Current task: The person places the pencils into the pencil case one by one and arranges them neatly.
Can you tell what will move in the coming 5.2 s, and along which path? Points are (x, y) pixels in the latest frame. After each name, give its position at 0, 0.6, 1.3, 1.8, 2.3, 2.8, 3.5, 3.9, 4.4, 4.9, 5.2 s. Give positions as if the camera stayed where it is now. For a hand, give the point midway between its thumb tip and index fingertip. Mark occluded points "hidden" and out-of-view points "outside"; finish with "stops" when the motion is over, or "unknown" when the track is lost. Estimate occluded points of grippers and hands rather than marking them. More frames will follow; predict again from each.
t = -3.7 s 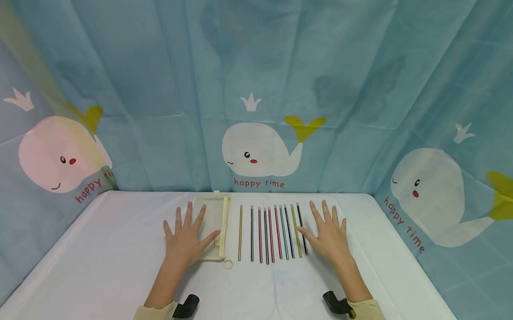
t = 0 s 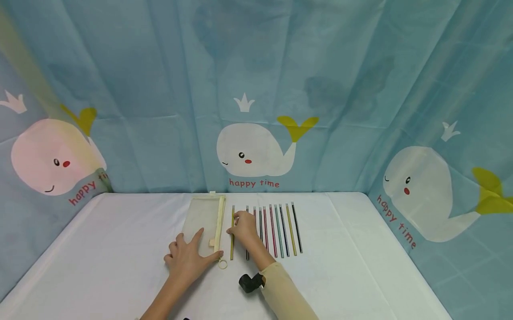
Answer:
yellow pencil: (232, 232) (233, 232) (233, 232) (234, 231) (233, 229) (226, 225) (221, 225) (219, 226) hidden hidden hidden
right hand: (224, 225) (226, 224) (227, 223) (228, 223) (225, 220) (218, 216) (212, 214) (213, 214) (224, 213) (234, 213) (237, 216)

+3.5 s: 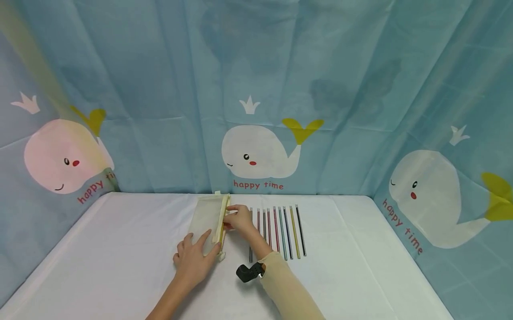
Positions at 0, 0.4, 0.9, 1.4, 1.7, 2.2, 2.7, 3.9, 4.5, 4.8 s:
dark blue striped pencil: (251, 251) (251, 251) (251, 251) (251, 251) (251, 251) (247, 235) (248, 234) (244, 235) stops
right hand: (217, 215) (217, 215) (228, 214) (238, 215) (241, 217) (242, 217) (238, 223) (237, 226) (237, 222) (235, 221)

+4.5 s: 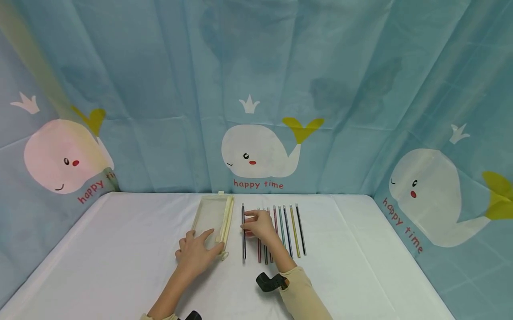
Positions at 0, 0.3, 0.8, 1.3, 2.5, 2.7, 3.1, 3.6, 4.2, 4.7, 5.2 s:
dark blue striped pencil: (244, 233) (242, 233) (238, 232) (232, 228) (224, 228) (211, 223) (196, 221) stops
right hand: (237, 221) (235, 221) (231, 221) (225, 217) (216, 217) (218, 216) (227, 216) (239, 215) (250, 213) (251, 218) (246, 223)

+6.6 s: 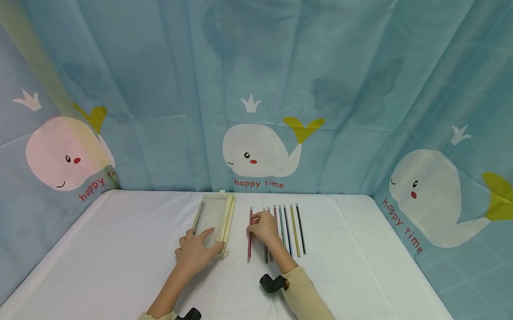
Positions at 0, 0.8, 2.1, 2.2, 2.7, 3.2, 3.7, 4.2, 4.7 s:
red striped pencil: (250, 235) (252, 232) (246, 229) (245, 229) (241, 232) (236, 231) (232, 227) (228, 228) (227, 230)
right hand: (243, 225) (244, 222) (239, 217) (239, 217) (235, 220) (230, 220) (226, 217) (223, 215) (220, 215)

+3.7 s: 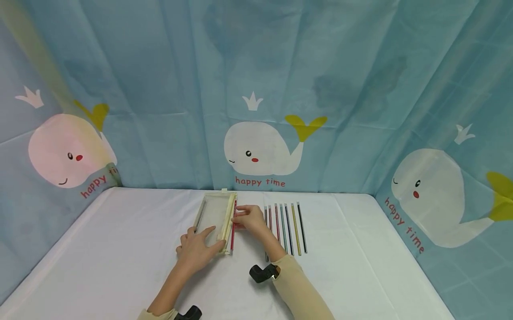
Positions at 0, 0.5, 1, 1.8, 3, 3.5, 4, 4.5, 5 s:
red striped pencil: (233, 226) (230, 226) (228, 229) (210, 221) (203, 219) stops
dark green striped pencil: (265, 217) (265, 217) (265, 217) (265, 217) (265, 217) (265, 217) (265, 217) (258, 237) (255, 236)
right hand: (227, 215) (224, 214) (221, 214) (220, 214) (244, 213) (254, 212) (255, 216) (253, 219) (249, 224)

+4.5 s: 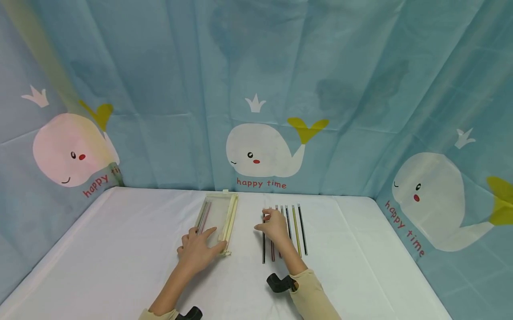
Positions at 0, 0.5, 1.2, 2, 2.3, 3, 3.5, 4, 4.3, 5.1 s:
dark green striped pencil: (264, 236) (260, 235) (257, 234) (258, 233) (256, 232) (256, 230) (254, 228) (249, 226) (246, 226) (237, 224)
right hand: (254, 220) (250, 225) (249, 226) (249, 224) (248, 223) (247, 220) (246, 218) (241, 217) (238, 218) (229, 215)

